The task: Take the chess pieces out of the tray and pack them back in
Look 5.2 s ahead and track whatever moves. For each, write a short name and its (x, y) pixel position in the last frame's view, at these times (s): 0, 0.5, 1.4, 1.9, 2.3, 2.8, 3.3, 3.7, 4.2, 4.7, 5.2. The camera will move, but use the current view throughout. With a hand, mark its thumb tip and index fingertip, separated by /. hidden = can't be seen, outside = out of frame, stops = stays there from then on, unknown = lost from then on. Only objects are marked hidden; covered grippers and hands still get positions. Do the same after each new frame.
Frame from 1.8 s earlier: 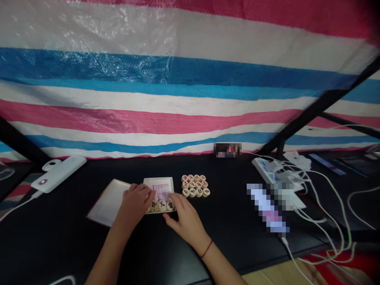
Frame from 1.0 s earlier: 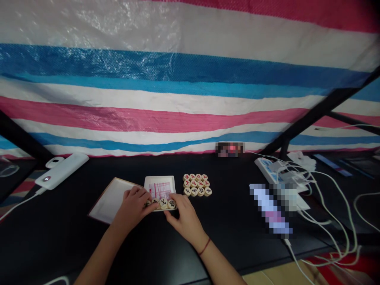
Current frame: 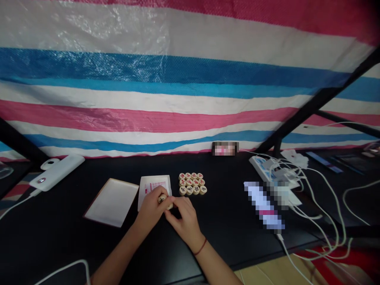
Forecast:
white box lid with brown rim: (112, 203) (112, 203) (112, 203) (112, 203) (112, 203) (112, 203) (112, 203) (112, 202) (113, 203) (116, 207) (116, 209)
round wooden chess piece: (169, 206) (187, 198) hidden hidden hidden hidden hidden hidden hidden hidden hidden
round wooden chess piece: (162, 198) (151, 191) (168, 198) (187, 198) (185, 199) stops
left hand: (172, 195)/(166, 200) (157, 191)/(153, 189) (169, 200)/(171, 196) (170, 203)/(172, 196) (167, 200)/(171, 196) (165, 197)/(169, 192) (158, 216)/(161, 189) (158, 208)/(158, 190) (159, 207)/(156, 203) (157, 202)/(155, 205) (157, 204)/(150, 207)
right hand: (167, 208)/(166, 203) (187, 200)/(187, 194) (178, 207)/(177, 197) (187, 203)/(186, 199) (184, 203)/(183, 198) (184, 202)/(186, 199) (184, 202)/(184, 198) (184, 203)/(184, 201) (165, 211)/(160, 210) (165, 212)/(160, 215) (165, 212)/(159, 214)

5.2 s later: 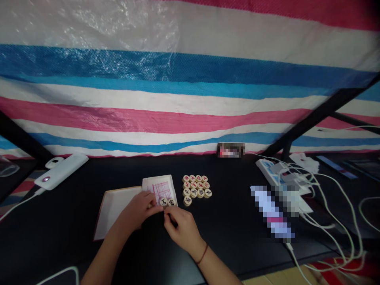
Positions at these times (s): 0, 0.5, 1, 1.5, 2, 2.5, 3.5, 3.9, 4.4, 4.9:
round wooden chess piece: hidden hidden (173, 210) (182, 205) (185, 208) (200, 203) (195, 202) hidden hidden hidden
round wooden chess piece: hidden hidden hidden hidden (178, 205) (180, 207) (187, 212) (195, 204) (197, 202) (196, 201)
left hand: (160, 206)/(153, 209) (173, 211)/(171, 214) (175, 210)/(180, 200) (173, 211)/(181, 198) (174, 211)/(181, 197) (178, 211)/(183, 203) (184, 217)/(186, 214) (181, 213)/(183, 205) (163, 209)/(165, 198) (164, 206)/(165, 197)
right hand: (168, 215)/(163, 218) (162, 225)/(161, 216) (172, 214)/(170, 203) (177, 209)/(178, 199) (183, 209)/(183, 202) (198, 206)/(197, 197) (187, 214)/(184, 210) (195, 207)/(194, 199) (196, 206)/(195, 200) (196, 205)/(197, 200)

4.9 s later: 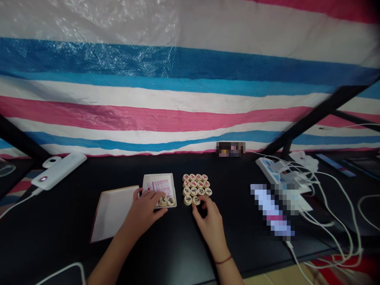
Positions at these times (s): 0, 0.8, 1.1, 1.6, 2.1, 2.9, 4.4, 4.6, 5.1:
round wooden chess piece: (163, 200) (163, 201) (164, 203) (167, 202) (180, 209) (174, 202) (203, 200) stops
round wooden chess piece: hidden hidden hidden hidden (182, 219) (202, 202) hidden hidden hidden
left hand: (164, 206)/(165, 197) (163, 204)/(165, 200) (164, 204)/(167, 200) (166, 205)/(172, 204) (181, 213)/(183, 203) (175, 207)/(176, 195) (167, 208)/(170, 198) (167, 209)/(170, 195) (174, 208)/(177, 200)
right hand: (197, 205)/(197, 199) (198, 204)/(200, 199) (201, 204)/(202, 200) (202, 208)/(201, 206) (183, 223)/(181, 217) (205, 206)/(204, 203) (203, 204)/(205, 200) (204, 206)/(206, 200) (200, 211)/(197, 210)

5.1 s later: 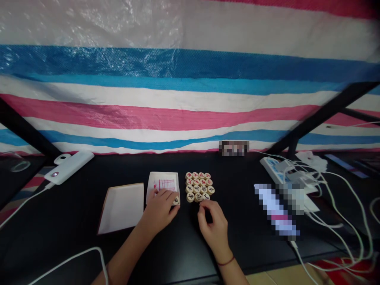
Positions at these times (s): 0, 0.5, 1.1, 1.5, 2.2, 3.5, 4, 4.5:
folded red-lined chessboard sheet: (164, 185) (164, 185) (164, 185) (164, 185) (164, 185) (164, 185) (164, 185) (170, 193)
round wooden chess piece: (176, 200) (180, 203) (185, 207) (179, 201) (183, 210) (213, 198) stops
round wooden chess piece: hidden hidden (193, 210) (216, 202) (213, 201) hidden hidden hidden
left hand: (177, 204)/(180, 196) (176, 206)/(184, 201) (188, 211)/(191, 200) (180, 204)/(186, 195) (183, 213)/(189, 205) (175, 207)/(177, 209) (179, 209)/(182, 209) (160, 188)/(164, 186)
right hand: (203, 207)/(199, 206) (202, 209)/(198, 209) (194, 214)/(193, 205) (216, 204)/(218, 198) (185, 216)/(184, 210) (212, 202)/(215, 200) stops

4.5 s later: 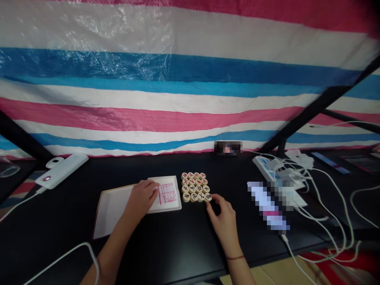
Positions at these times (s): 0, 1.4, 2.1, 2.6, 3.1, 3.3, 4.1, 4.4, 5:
white square tray: (163, 194) (160, 193) (163, 190) (163, 185) stops
white box lid with brown rim: (118, 211) (115, 212) (113, 210) (122, 193) stops
folded red-lined chessboard sheet: (166, 193) (194, 220) (204, 216) stops
left hand: (156, 189)/(160, 187) (170, 206)/(170, 199) (148, 217)/(141, 198) (151, 199)/(144, 184) (159, 224)/(158, 229) (160, 217)/(160, 222) (160, 217)/(159, 224) stops
right hand: (209, 202)/(210, 197) (201, 209)/(197, 208) (166, 216)/(161, 202) (156, 208)/(152, 198) (161, 227)/(160, 225) (164, 222)/(160, 221) stops

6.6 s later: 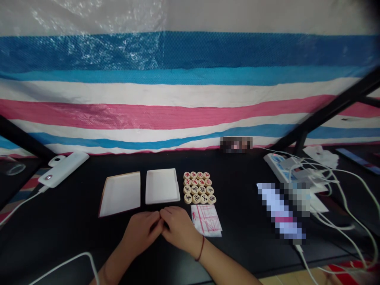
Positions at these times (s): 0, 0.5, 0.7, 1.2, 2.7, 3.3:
white square tray: (163, 186) (163, 186) (163, 186) (163, 186) (161, 194) (162, 197)
folded red-lined chessboard sheet: (206, 220) (206, 220) (206, 220) (206, 220) (201, 227) (165, 202)
left hand: (160, 219)/(158, 227) (160, 219)/(158, 227) (160, 220)/(158, 227) (160, 219)/(159, 227) (162, 214)/(166, 210) (147, 183)/(152, 181)
right hand: (164, 223)/(161, 224) (164, 223)/(161, 224) (164, 223)/(161, 224) (164, 223)/(161, 224) (205, 234)/(199, 231) (155, 212)/(156, 208)

